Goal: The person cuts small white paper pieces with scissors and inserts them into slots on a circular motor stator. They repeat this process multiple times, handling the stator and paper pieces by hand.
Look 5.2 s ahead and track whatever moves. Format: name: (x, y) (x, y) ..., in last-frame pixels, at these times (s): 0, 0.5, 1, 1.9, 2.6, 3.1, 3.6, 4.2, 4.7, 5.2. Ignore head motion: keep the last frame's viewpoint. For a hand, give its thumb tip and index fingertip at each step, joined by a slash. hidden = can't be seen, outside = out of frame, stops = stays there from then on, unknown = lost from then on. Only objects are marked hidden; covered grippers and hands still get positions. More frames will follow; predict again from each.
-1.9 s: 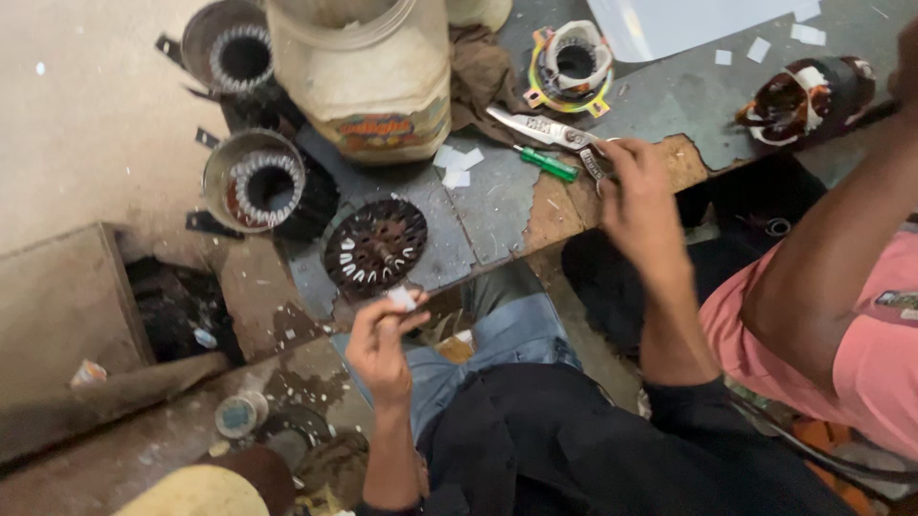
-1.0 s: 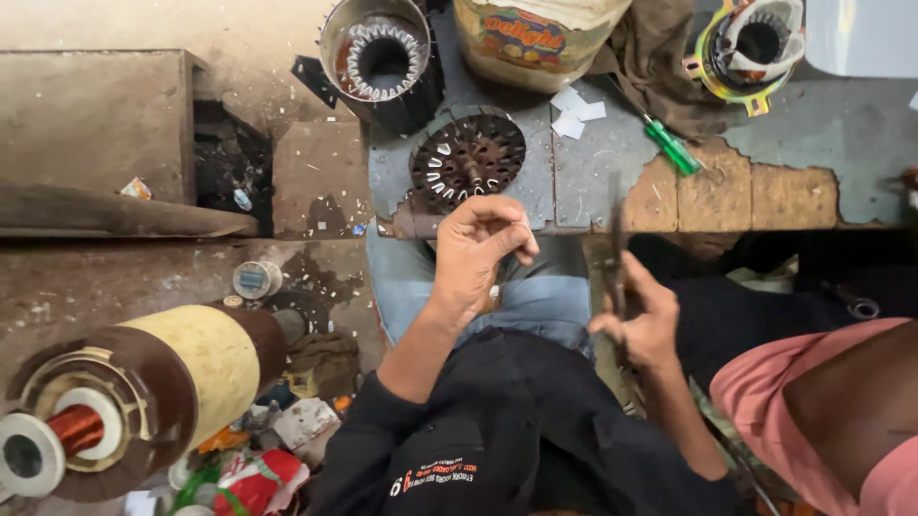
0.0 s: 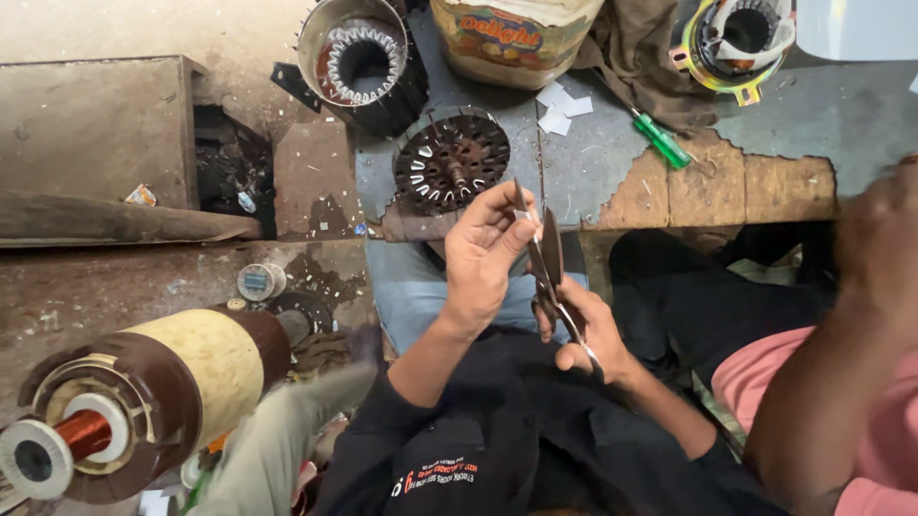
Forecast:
large metal scissors: (546, 284) (541, 284) (535, 276) (527, 274) (534, 255) (573, 241) (562, 259) (534, 253) (527, 271) (522, 269)
small white paper piece: (529, 216) (518, 209) (517, 218) (508, 224) (515, 230) (508, 233) (506, 230) (497, 228) (503, 218) (489, 201)
left hand: (530, 226)/(528, 193) (521, 219)/(524, 190) (519, 225)/(518, 182) (510, 230)/(510, 184) (512, 221)/(505, 210) (501, 218)/(518, 211) (509, 222)/(506, 208) (491, 226)/(476, 197) (503, 219)/(497, 186) (498, 215)/(490, 177)
right hand: (567, 366)/(531, 267) (536, 358)/(530, 265) (543, 357)/(527, 262) (523, 345)/(523, 279) (508, 317)/(538, 237) (547, 309)/(571, 224) (533, 312)/(555, 234) (510, 316)/(540, 227) (532, 366)/(523, 246) (535, 361)/(515, 255)

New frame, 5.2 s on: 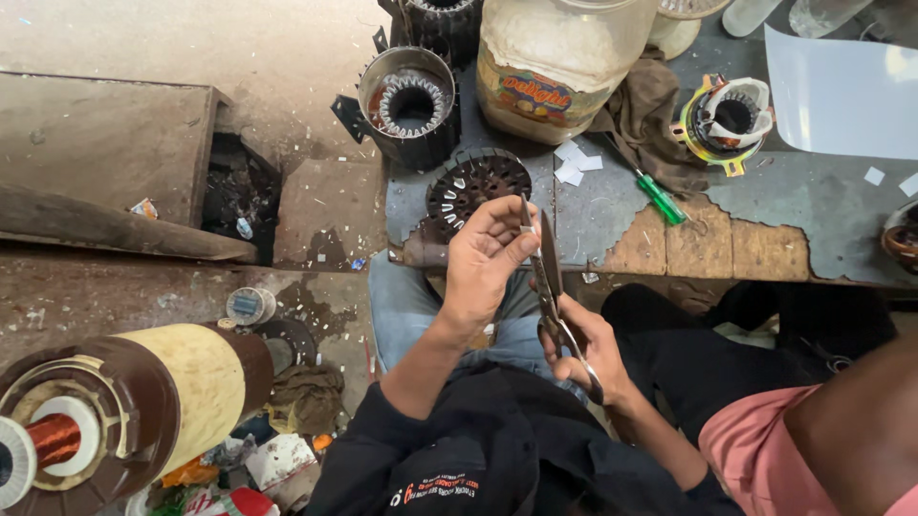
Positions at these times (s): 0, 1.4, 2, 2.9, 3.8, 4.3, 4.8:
large metal scissors: (549, 294) (565, 303) (674, 257) (695, 210) stops
small white paper piece: (526, 229) hidden (527, 288) (539, 288) (470, 270) (530, 260) (503, 282)
left hand: (535, 242)/(529, 209) (536, 266)/(538, 239) (523, 276)/(529, 266) (518, 288)/(519, 276) (450, 260)/(458, 256) (525, 271)/(528, 255) (488, 280)/(490, 276)
right hand: (561, 378)/(535, 285) (543, 357)/(567, 282) (637, 299)/(691, 243) (557, 304)/(565, 285) (547, 290)/(567, 259) (545, 281)/(550, 266) (513, 290)/(523, 284)

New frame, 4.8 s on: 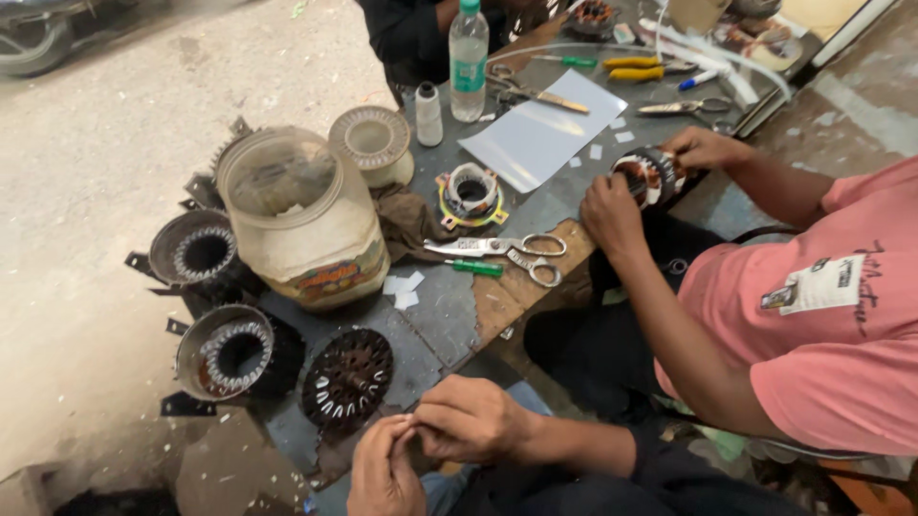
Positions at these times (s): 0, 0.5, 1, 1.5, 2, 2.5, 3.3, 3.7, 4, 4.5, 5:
dark slotted disc stator with shaft: (349, 376) (349, 376) (349, 376) (349, 376) (349, 376) (349, 376) (349, 376) (330, 380) (318, 391) (337, 385) (336, 385)
small white paper piece: (410, 420) (406, 466) (402, 507) outside (421, 471) (418, 469) (413, 418) (414, 402) (397, 405) (351, 386) (348, 391)
left hand: (403, 428)/(401, 422) outside/(334, 505) (398, 512)/(388, 507) (387, 514)/outside (415, 483)/(404, 478) (418, 473)/(410, 468) (314, 482)/(285, 482) (284, 418)/(275, 390) (272, 419)/(271, 389) (340, 419)/(315, 395) (345, 419)/(318, 398)
right hand: (418, 421)/(419, 411) (443, 387)/(437, 378) (418, 505)/(415, 493) (451, 511)/(454, 505) (435, 463)/(417, 449) (424, 461)/(413, 458) (432, 427)/(409, 415) (413, 405)/(407, 395) (402, 405)/(398, 393) (361, 389)/(358, 372) (353, 395)/(354, 371)

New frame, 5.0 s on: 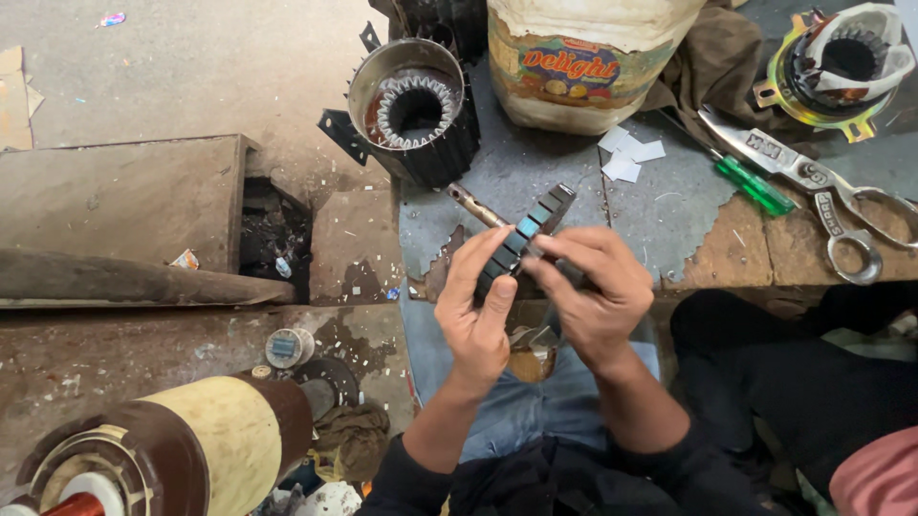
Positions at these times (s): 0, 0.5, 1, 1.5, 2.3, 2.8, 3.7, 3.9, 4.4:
large metal scissors: (808, 175) (808, 175) (808, 175) (808, 175) (808, 175) hidden hidden (681, 343) (574, 361)
dark slotted disc stator with shaft: (522, 236) (519, 239) (502, 219) (490, 208) stops
small white paper piece: (529, 251) (525, 252) (493, 202) (489, 198) (483, 191) stops
small white paper piece: hidden hidden hidden hidden (600, 182) (587, 315) (542, 332) (534, 322) (551, 329)
left hand: (513, 277)/(502, 237) (510, 278)/(499, 238) (463, 219)/(462, 183) (484, 192)/(454, 166) (559, 320)/(547, 291) (569, 342)/(577, 318) (519, 335)/(521, 314) (523, 331)/(523, 311) (549, 332)/(546, 298)
right hand: (532, 259)/(553, 238) (534, 253)/(546, 242) (664, 193)/(668, 179) (660, 202)/(660, 168) (659, 213)/(667, 207) (648, 309)/(632, 283) unknown

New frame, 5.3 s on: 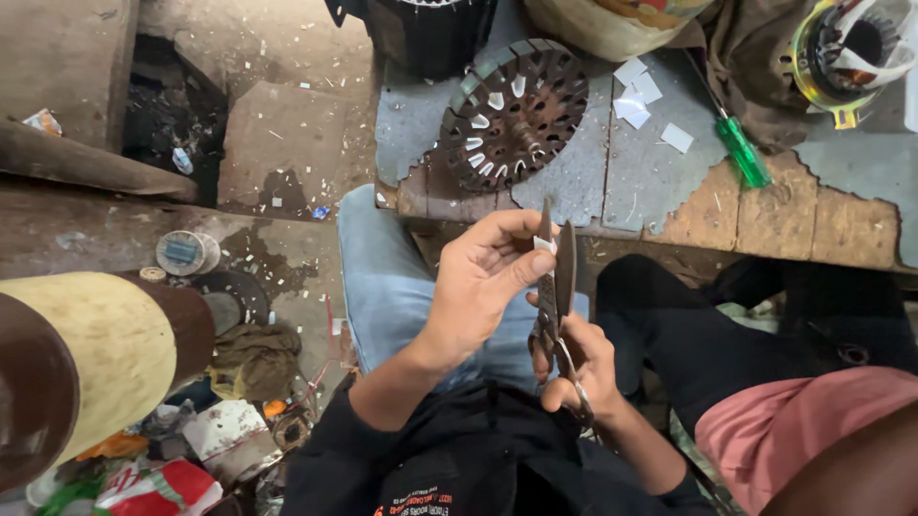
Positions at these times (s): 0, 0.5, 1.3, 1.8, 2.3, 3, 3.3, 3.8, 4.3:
large metal scissors: (554, 312) (554, 313) (552, 315) (575, 300) (611, 291) (586, 302) (571, 307) (564, 323) (553, 319)
small white paper piece: (545, 247) (548, 278) (538, 277) (554, 269) (551, 263) (541, 257) (541, 273) (550, 256) (537, 258)
left hand: (545, 260)/(548, 227) (546, 270)/(551, 220) (541, 266)/(540, 222) (543, 260)/(538, 239) (541, 275)/(558, 250) (539, 267)/(534, 238) (544, 271)/(523, 240) (553, 271)/(547, 231) (544, 268)/(542, 233)
right hand: (554, 406)/(533, 298) (562, 413)/(538, 288) (531, 387)/(539, 280) (546, 363)/(571, 278) (583, 355)/(607, 264) (562, 385)/(584, 275) (532, 371)/(579, 275) (585, 423)/(540, 299) (563, 415)/(535, 302)

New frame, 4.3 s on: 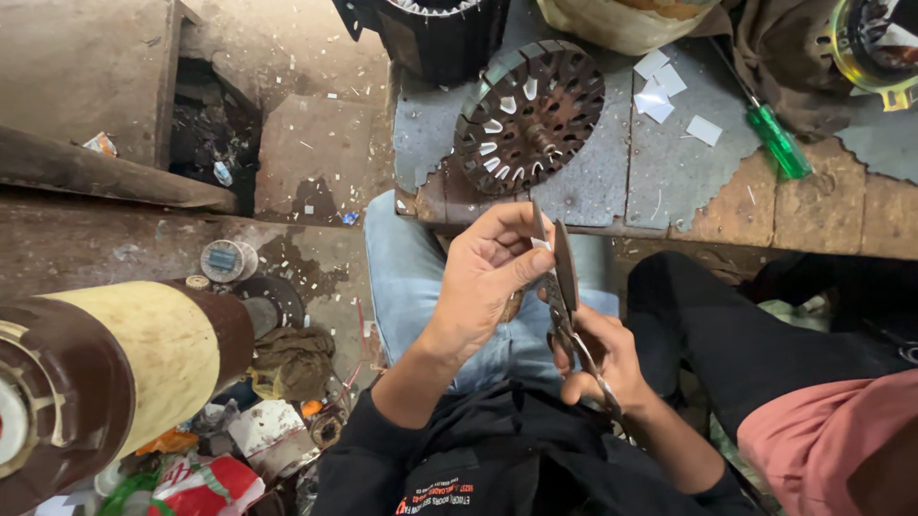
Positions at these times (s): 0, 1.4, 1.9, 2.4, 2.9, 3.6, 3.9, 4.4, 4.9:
large metal scissors: (559, 308) (565, 311) (578, 289) (601, 267) (557, 291) (566, 284) (571, 286) (726, 215) (801, 142)
small white paper piece: (541, 248) (554, 284) (551, 259) (548, 233) (543, 228) (534, 229) (534, 238) (557, 257) (569, 288)
left hand: (546, 258)/(544, 224) (552, 278)/(548, 229) (557, 269)/(548, 246) (546, 242)/(548, 221) (548, 238)/(539, 199) (539, 238)/(528, 204) (542, 246)/(530, 206) (553, 259)/(550, 245) (560, 284)/(563, 283)
right hand: (570, 403)/(545, 293) (567, 399)/(550, 292) (537, 339)/(582, 261) (576, 321)/(606, 247) (557, 367)/(561, 269) (545, 347)/(564, 281) (540, 339)/(569, 284) (669, 264)/(753, 194) (773, 207)/(782, 159)

